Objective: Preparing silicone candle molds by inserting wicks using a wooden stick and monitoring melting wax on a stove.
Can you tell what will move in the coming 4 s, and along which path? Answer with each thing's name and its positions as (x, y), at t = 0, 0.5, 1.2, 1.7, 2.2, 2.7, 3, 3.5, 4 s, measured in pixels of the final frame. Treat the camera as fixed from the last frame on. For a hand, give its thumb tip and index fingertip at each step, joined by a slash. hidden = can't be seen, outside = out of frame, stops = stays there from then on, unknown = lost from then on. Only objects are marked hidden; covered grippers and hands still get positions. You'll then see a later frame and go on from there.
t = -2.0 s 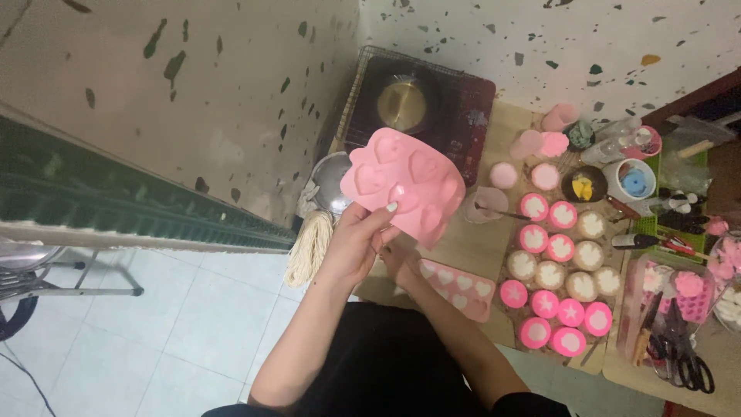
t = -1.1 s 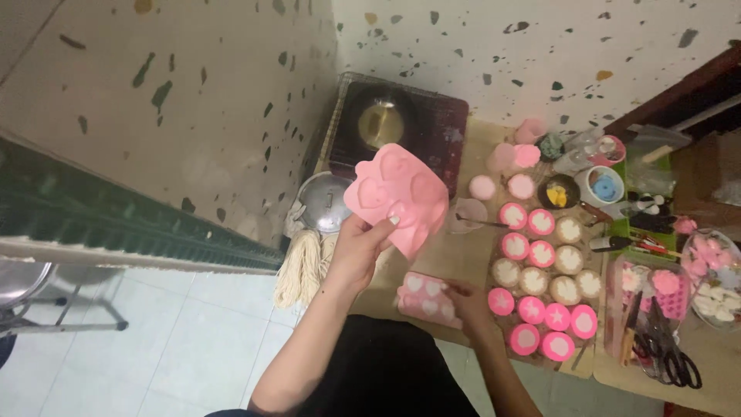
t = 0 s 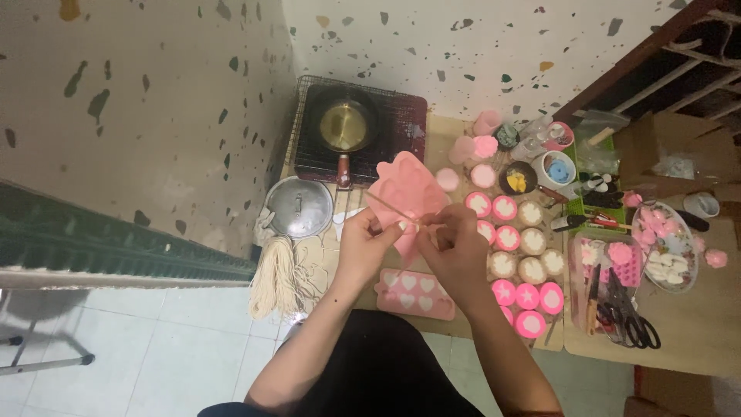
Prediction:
pink silicone heart mold: (406, 197) (405, 197) (401, 208) (392, 205) (391, 222) (361, 225) (332, 219) (331, 233) (348, 225)
thin wooden stick: (402, 214) (398, 213) (405, 225) (429, 220) (452, 215) hidden hidden hidden hidden
left hand: (402, 227)/(396, 228) (401, 227)/(402, 212) (398, 227)/(380, 231) (390, 226)/(384, 215) (373, 218)/(375, 206) (342, 227)/(351, 208) (325, 232)/(325, 208) (336, 235)/(330, 217) (368, 233)/(363, 235)
right hand: (421, 234)/(444, 215) (418, 232)/(441, 217) (405, 232)/(429, 216) (407, 237)/(424, 220) (428, 220)/(426, 216) (432, 207)/(419, 207) (373, 265)/(377, 263) (370, 254)/(372, 254) (426, 260)/(425, 246)

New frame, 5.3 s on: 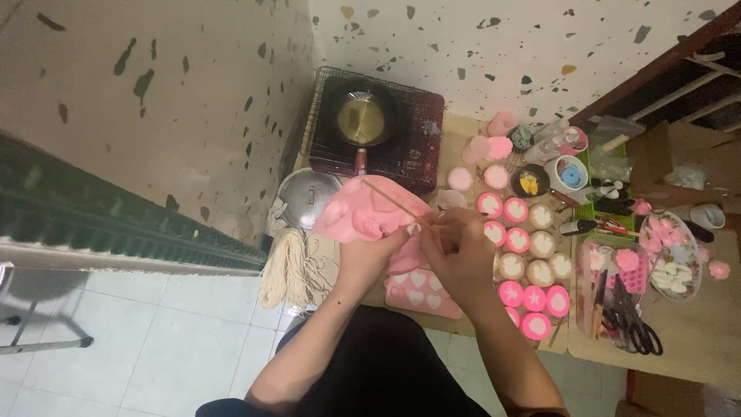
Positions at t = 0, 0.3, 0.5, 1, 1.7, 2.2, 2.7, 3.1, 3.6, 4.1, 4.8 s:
pink silicone heart mold: (374, 217) (379, 218) (383, 219) (391, 226) (399, 229) (397, 224) (357, 207) (346, 214) (371, 214) (373, 214) (404, 207)
thin wooden stick: (401, 205) (539, 222) (518, 256) (528, 280) (523, 285) hidden hidden hidden hidden hidden (411, 202)
left hand: (408, 228)/(401, 231) (407, 227)/(394, 238) (410, 228)/(400, 233) (415, 238)/(409, 241) (423, 241)/(413, 244) (420, 237)/(419, 239) (374, 223)/(366, 200) (360, 245)/(350, 217) (376, 241)/(371, 216) (386, 244)/(379, 223) (415, 244)/(401, 253)
right hand: (425, 230)/(448, 216) (506, 232)/(474, 226) (477, 243)/(467, 244) (462, 249)/(474, 250) (469, 254)/(483, 255) (443, 240)/(447, 228) (391, 257)/(389, 255) (367, 260)/(373, 257) (367, 259)/(373, 254) (447, 250)/(444, 245) (450, 236)/(447, 224)

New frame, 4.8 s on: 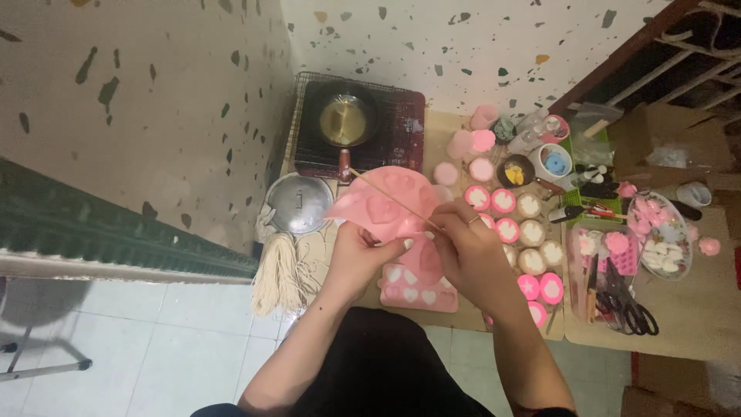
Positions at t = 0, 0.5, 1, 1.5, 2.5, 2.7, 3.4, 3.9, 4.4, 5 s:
pink silicone heart mold: (391, 208) (390, 207) (404, 215) (418, 219) (411, 216) (413, 215) (413, 218) (413, 221) (415, 215) (411, 210)
thin wooden stick: (397, 203) (395, 206) (530, 263) (526, 278) (496, 286) (496, 286) (507, 285) (488, 289) hidden hidden
left hand: (406, 244)/(393, 255) (408, 242)/(399, 248) (408, 235)/(402, 218) (417, 241)/(420, 234) (409, 237)/(396, 236) (415, 233)/(412, 220) (417, 237)/(416, 222) (412, 234)/(410, 221) (420, 235)/(406, 241) (414, 228)/(415, 218)
right hand: (438, 234)/(434, 222) (427, 235)/(424, 222) (482, 247)/(474, 238) (463, 255)/(474, 252) (440, 252)/(448, 250) (440, 254)/(448, 253) (448, 255)/(459, 255) (440, 258)/(445, 254) (451, 243)/(444, 230) (433, 235)/(439, 227)

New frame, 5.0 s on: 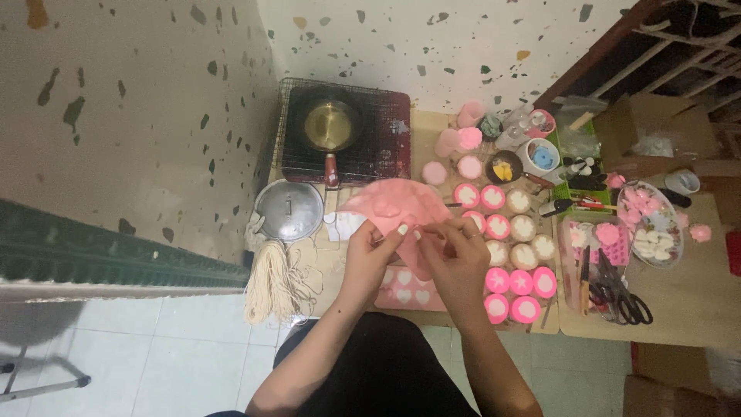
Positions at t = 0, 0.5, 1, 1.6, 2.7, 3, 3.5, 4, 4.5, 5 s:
pink silicone heart mold: (397, 212) (398, 210) (400, 213) (393, 211) (305, 221) (312, 226) (307, 225) (331, 209) (345, 207) (342, 209)
thin wooden stick: hidden (415, 182) (406, 198) (393, 194) hidden hidden hidden (422, 179) (404, 179) (383, 180)
left hand: (401, 229)/(401, 219) (407, 230)/(406, 229) (399, 229)/(400, 228) (395, 231)/(397, 232) (275, 237)/(289, 213) (283, 242)/(300, 219) (315, 244)/(296, 216) (379, 257)/(366, 219) (365, 219)/(349, 203) (373, 227)/(367, 216)
right hand: (419, 236)/(425, 228) (416, 231)/(424, 224) (413, 238)/(415, 228) (402, 236)/(405, 231) (365, 278)/(362, 271) (353, 261)/(347, 254) (402, 263)/(399, 258) (387, 214)/(386, 205) (419, 215)/(420, 209) (404, 212)/(400, 199)

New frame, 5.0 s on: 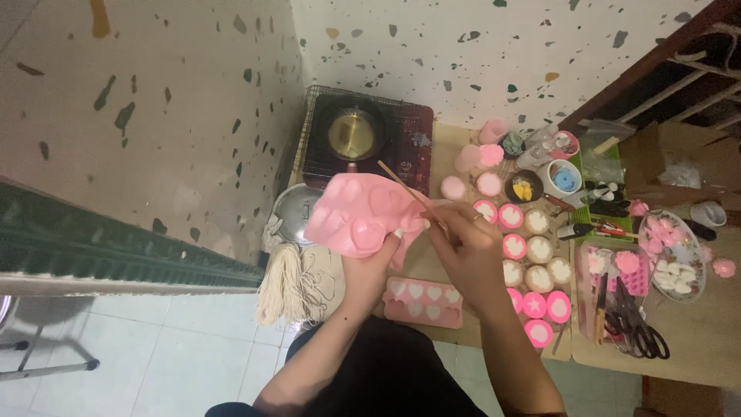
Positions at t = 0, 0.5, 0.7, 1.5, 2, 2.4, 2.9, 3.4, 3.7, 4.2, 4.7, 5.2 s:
pink silicone heart mold: (366, 217) (372, 219) (374, 219) (375, 219) (373, 221) (374, 221) (374, 222) (376, 220) (371, 219) (381, 221) (389, 223) (388, 224)
thin wooden stick: (411, 192) (396, 205) (395, 182) (451, 189) (464, 195) (446, 202) (434, 190) (424, 190) (420, 197) (517, 267) (511, 271) (504, 277)
left hand: (395, 237)/(389, 226) (395, 241)/(392, 234) (396, 240)/(393, 231) (394, 236)/(391, 231) (395, 236)/(388, 221) (398, 237)/(390, 221) (399, 238)/(392, 229) (403, 237)/(398, 224) (403, 233)/(395, 222) (404, 233)/(394, 228) (412, 235)/(400, 217) (410, 237)/(397, 214)
right hand: (430, 226)/(427, 213) (424, 227)/(426, 217) (428, 226)/(427, 217) (437, 227)/(431, 218) (432, 231)/(431, 220) (428, 226)/(432, 221) (426, 226)/(430, 222) (424, 226)/(440, 217) (422, 231)/(439, 221) (475, 245)/(462, 247) (459, 250)/(469, 251) (453, 252)/(467, 253)

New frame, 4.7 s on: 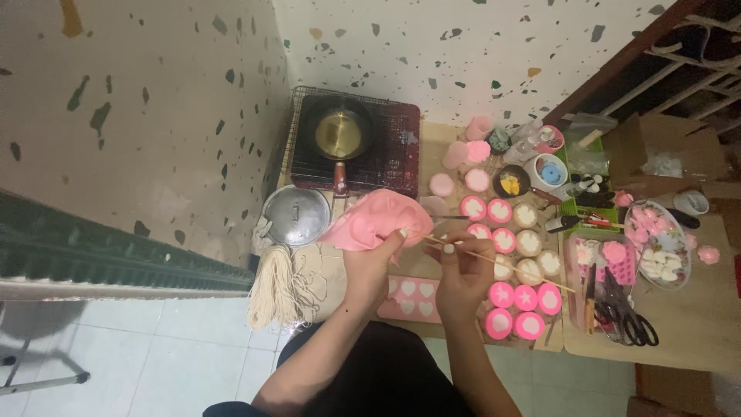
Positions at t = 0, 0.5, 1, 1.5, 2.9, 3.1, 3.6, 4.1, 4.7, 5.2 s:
pink silicone heart mold: (377, 220) (377, 222) (376, 222) (375, 222) (393, 226) (396, 226) (392, 219) (389, 216) (392, 216) (395, 218)
thin wooden stick: (500, 264) (493, 270) (461, 291) (465, 291) (532, 219) (532, 218) (524, 248) (522, 248) (405, 211) (419, 196)
left hand: (401, 232)/(389, 214) (399, 233)/(385, 211) (398, 233)/(385, 213) (400, 232)/(390, 231) (415, 249)/(407, 224) (416, 248)/(409, 226) (416, 245)/(407, 231) (417, 241)/(407, 228) (411, 242)/(410, 225) (413, 242)/(409, 221)
right hand: (448, 245)/(459, 245) (443, 247)/(456, 248) (428, 254)/(434, 256) (430, 256)/(434, 259) (460, 242)/(463, 240) (459, 241)/(462, 238) (454, 237)/(458, 234) (489, 245)/(487, 229) (424, 245)/(424, 223) (431, 239)/(432, 232)

